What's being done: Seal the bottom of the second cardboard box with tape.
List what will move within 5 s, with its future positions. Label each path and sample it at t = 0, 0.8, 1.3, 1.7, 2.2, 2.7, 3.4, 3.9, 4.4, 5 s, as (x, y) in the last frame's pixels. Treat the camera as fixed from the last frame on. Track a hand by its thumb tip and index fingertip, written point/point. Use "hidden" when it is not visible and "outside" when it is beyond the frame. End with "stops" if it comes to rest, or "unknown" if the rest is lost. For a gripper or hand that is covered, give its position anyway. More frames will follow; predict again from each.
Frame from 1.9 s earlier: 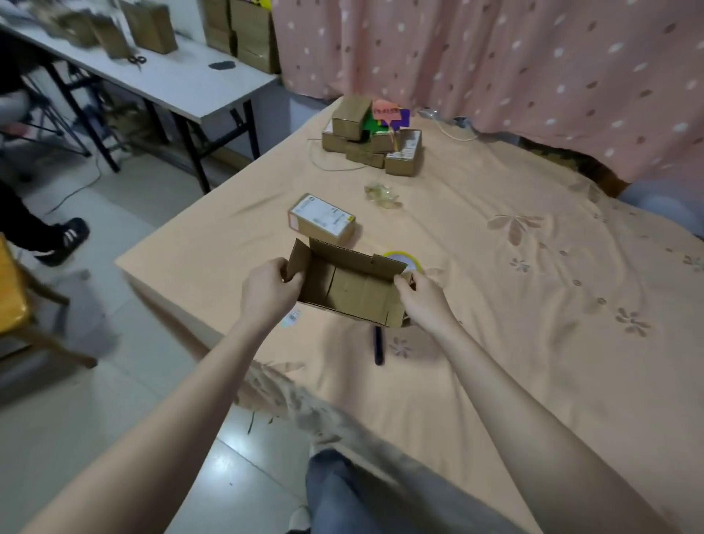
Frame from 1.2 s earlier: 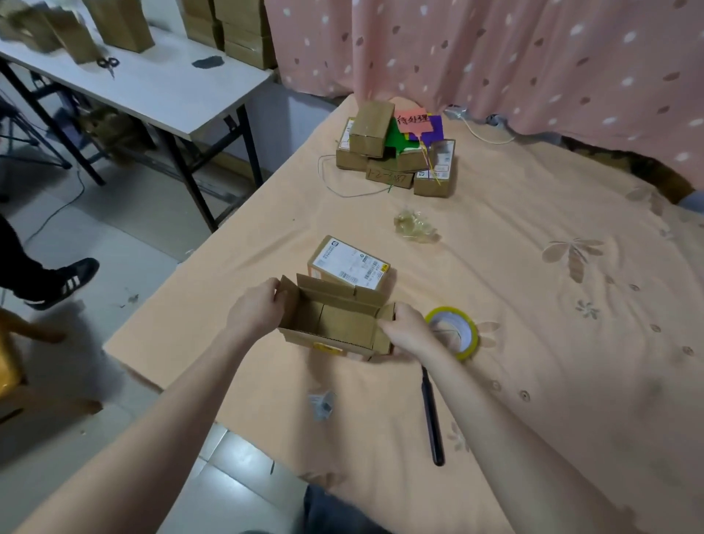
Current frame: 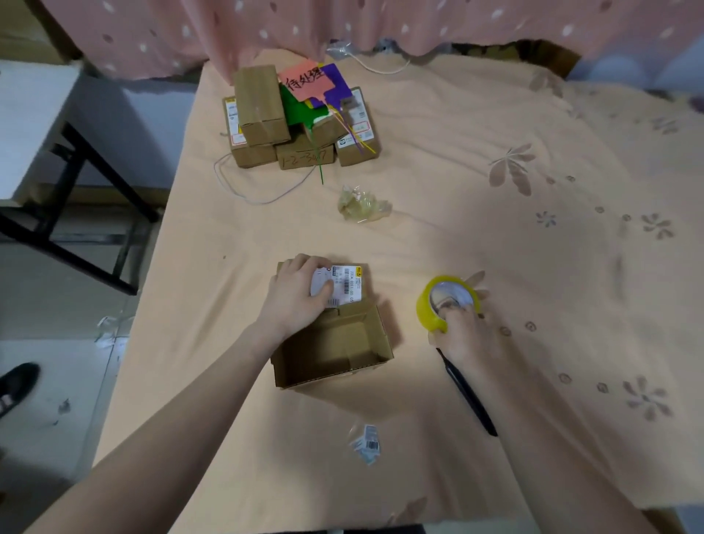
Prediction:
yellow tape roll: (448, 304) (449, 299) (503, 352) (539, 374) (452, 343) (412, 349) (429, 407) (445, 421) (440, 429) (389, 459)
left hand: (328, 278)/(330, 263) (440, 356)/(419, 231) (471, 389)/(448, 198) (491, 379)/(519, 328) (419, 284)/(416, 287) (362, 255)/(375, 261) (345, 328)/(368, 275) (417, 358)/(368, 332) (385, 388)/(396, 340) (353, 407)/(371, 394)
right hand: (442, 329)/(442, 309) (442, 321)/(452, 317) (501, 396)/(468, 304) (497, 351)/(495, 306) (412, 373)/(431, 271) (393, 326)/(462, 272) (422, 340)/(415, 349) (430, 360)/(430, 367) (423, 371)/(421, 377) (370, 399)/(369, 404)

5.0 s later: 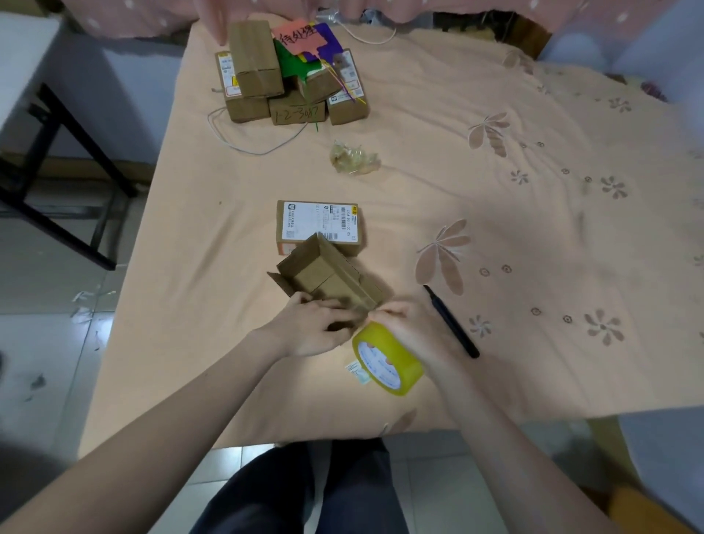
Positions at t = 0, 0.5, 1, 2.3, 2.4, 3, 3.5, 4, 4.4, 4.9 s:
open cardboard box: (328, 281) (331, 284) (330, 286) (333, 280) (331, 279) (328, 278) (321, 277) (338, 295) (377, 293) (409, 284)
yellow tape roll: (386, 358) (395, 377) (403, 372) (400, 365) (396, 364) (380, 349) (374, 354) (384, 376) (404, 375) (406, 367)
left hand: (351, 322)/(366, 314) (372, 344)/(370, 318) (375, 347)/(370, 318) (363, 348)/(367, 322) (356, 349)/(364, 327) (347, 326)/(358, 311) (358, 303)/(350, 314) (354, 315)/(348, 321) (400, 328)/(395, 326) (389, 311)/(406, 301)
right hand: (367, 313)/(366, 319) (368, 329)/(375, 339) (374, 328)/(381, 341) (376, 328)/(390, 340) (371, 326)/(387, 334) (369, 326)/(379, 307) (358, 332)/(375, 321) (358, 344)/(365, 361) (385, 341)/(382, 355) (396, 337)/(388, 341)

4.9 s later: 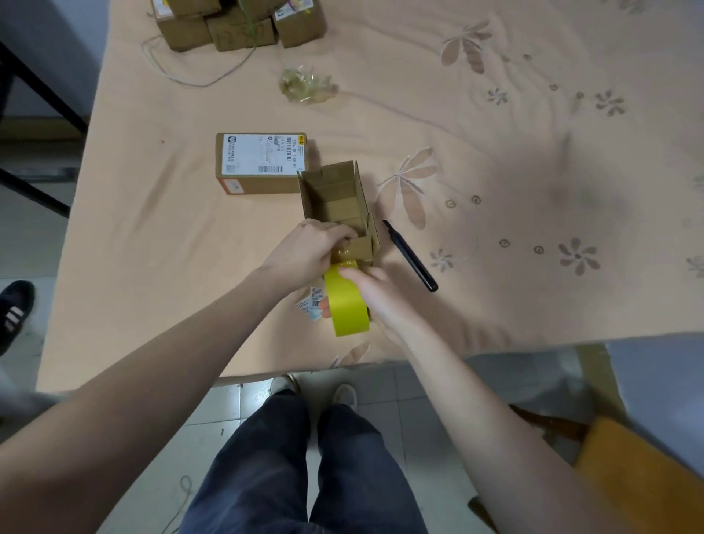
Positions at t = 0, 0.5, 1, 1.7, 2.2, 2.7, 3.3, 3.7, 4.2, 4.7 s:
open cardboard box: (338, 208) (337, 208) (337, 206) (331, 201) (353, 196) (353, 197) (347, 200) (354, 202) stops
yellow tape roll: (347, 298) (352, 293) (355, 290) (350, 288) (363, 284) (363, 284) (364, 287) stops
black utility knife: (410, 255) (410, 255) (410, 255) (410, 255) (410, 255) (413, 259) (424, 256) (430, 242) (382, 249) (376, 248)
left hand: (330, 243)/(350, 232) (350, 238)/(342, 248) (357, 237)/(341, 251) (343, 240)/(331, 239) (358, 229)/(348, 234) (344, 233)/(350, 234) (378, 253)/(361, 232) (383, 263)/(369, 231) (386, 268)/(373, 231) (388, 268)/(374, 235)
right hand: (335, 268)/(331, 274) (337, 264)/(336, 275) (340, 271)/(343, 279) (337, 259)/(338, 270) (360, 235)/(360, 260) (403, 262)/(412, 240) (421, 257)/(421, 260) (424, 254)/(431, 244) (380, 249)/(385, 250) (380, 241)/(379, 240)

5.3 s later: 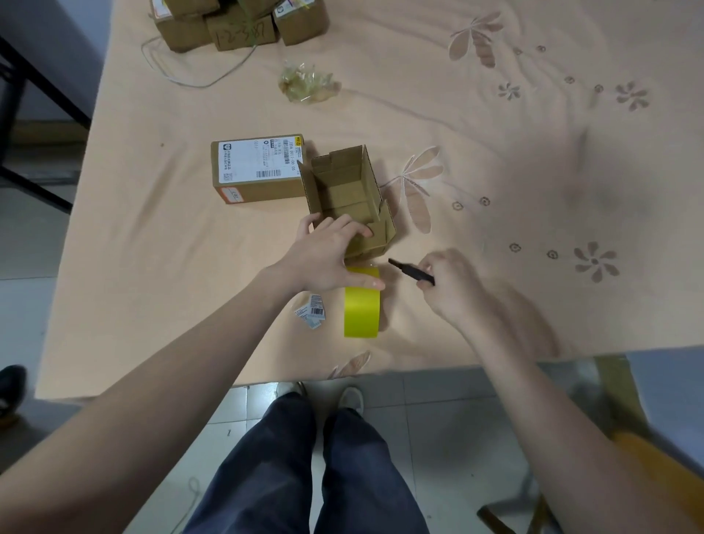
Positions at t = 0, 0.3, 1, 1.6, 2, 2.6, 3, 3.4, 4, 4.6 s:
open cardboard box: (347, 201) (345, 201) (342, 197) (348, 203) (358, 188) (340, 191) (339, 195) (337, 205) stops
yellow tape roll: (362, 302) (364, 304) (364, 304) (364, 304) (364, 304) (364, 304) (366, 303) (394, 220) (464, 70) outside
black utility knife: (418, 273) (410, 281) (420, 291) stops
left hand: (385, 283)/(370, 233) (387, 284)/(370, 233) (355, 250)/(343, 218) (330, 246)/(340, 241) (305, 219)/(335, 204) (314, 238)/(325, 224) (313, 237)/(332, 216) (373, 181)/(379, 167) outside outside
right hand: (424, 280)/(422, 272) (412, 281)/(421, 264) (362, 223)/(380, 194) (398, 226)/(393, 180) (375, 243)/(365, 214) (372, 227)/(376, 204) (348, 285)/(383, 243) (371, 212)/(414, 142) (410, 34)/outside outside

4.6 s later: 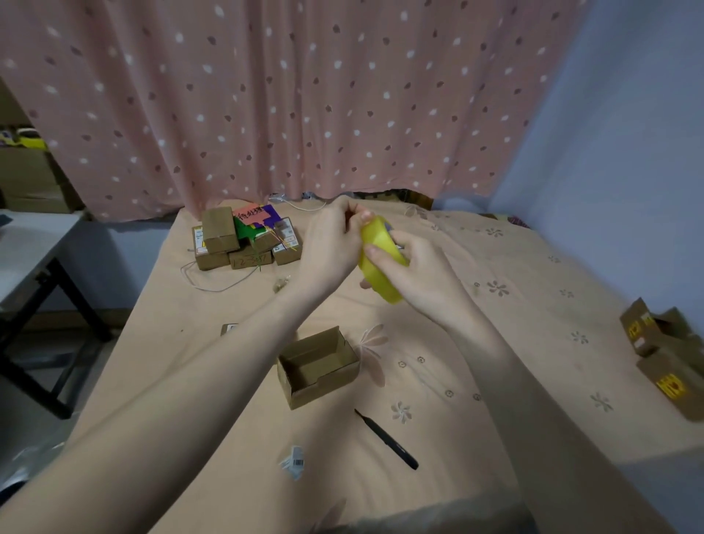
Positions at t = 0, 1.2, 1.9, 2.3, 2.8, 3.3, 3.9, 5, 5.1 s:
open cardboard box: (318, 367) (318, 367) (318, 367) (323, 353) (318, 354) (317, 352) (317, 352) (321, 359) (321, 358)
yellow tape roll: (383, 260) (347, 381) (330, 411) stops
left hand: (362, 209)/(364, 218) (325, 315)/(334, 313) (312, 364)/(309, 351) (312, 366)/(309, 350) (293, 375)/(308, 357) (310, 388)/(314, 356) (310, 377)/(310, 360) (316, 382)/(307, 369) (315, 381)/(304, 367)
right hand: (366, 248)/(368, 257) (334, 336)/(339, 361) (323, 375)/(326, 392) (321, 375)/(324, 391) (321, 382)/(326, 402) (319, 376)/(319, 393) (322, 379)/(322, 398) (317, 386)/(321, 406) (317, 385)/(321, 405)

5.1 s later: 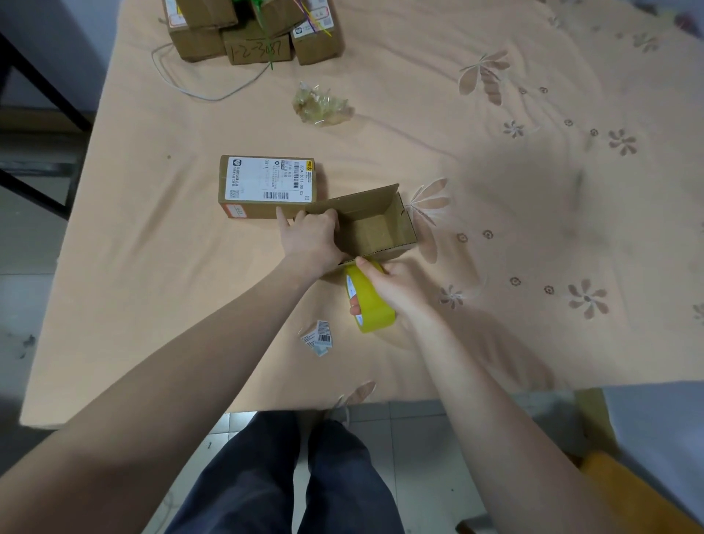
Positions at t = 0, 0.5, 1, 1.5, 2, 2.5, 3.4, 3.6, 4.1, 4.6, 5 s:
open cardboard box: (362, 226) (357, 219) (362, 219) (378, 238) (380, 236) (369, 230) (374, 239) (372, 237) stops
yellow tape roll: (370, 297) (367, 290) (370, 289) (372, 312) (374, 308) (356, 301) (356, 301) (357, 300) (355, 303) (355, 303) (353, 311)
black utility knife: (444, 342) (444, 342) (444, 342) (444, 342) (444, 342) (407, 299) (432, 291) (401, 284) (371, 275) (378, 271) (432, 294)
left hand: (349, 252)/(336, 230) (355, 250)/(362, 252) (359, 241)/(360, 246) (363, 240)/(365, 248) (372, 258)/(363, 254) (357, 248)/(357, 244) (346, 255)/(356, 250) (357, 268)/(355, 255) (362, 273)/(358, 251) (366, 269)/(364, 251) (364, 286)/(360, 248)
right hand: (352, 260)/(355, 285) (380, 258)/(352, 280) (356, 271)/(356, 286) (373, 270)/(373, 293) (369, 261)/(372, 289) (411, 292)/(403, 295) (417, 289)/(422, 287) (401, 281)/(398, 276) (376, 259)/(371, 255) (399, 262)/(389, 256) (443, 297)/(437, 291)

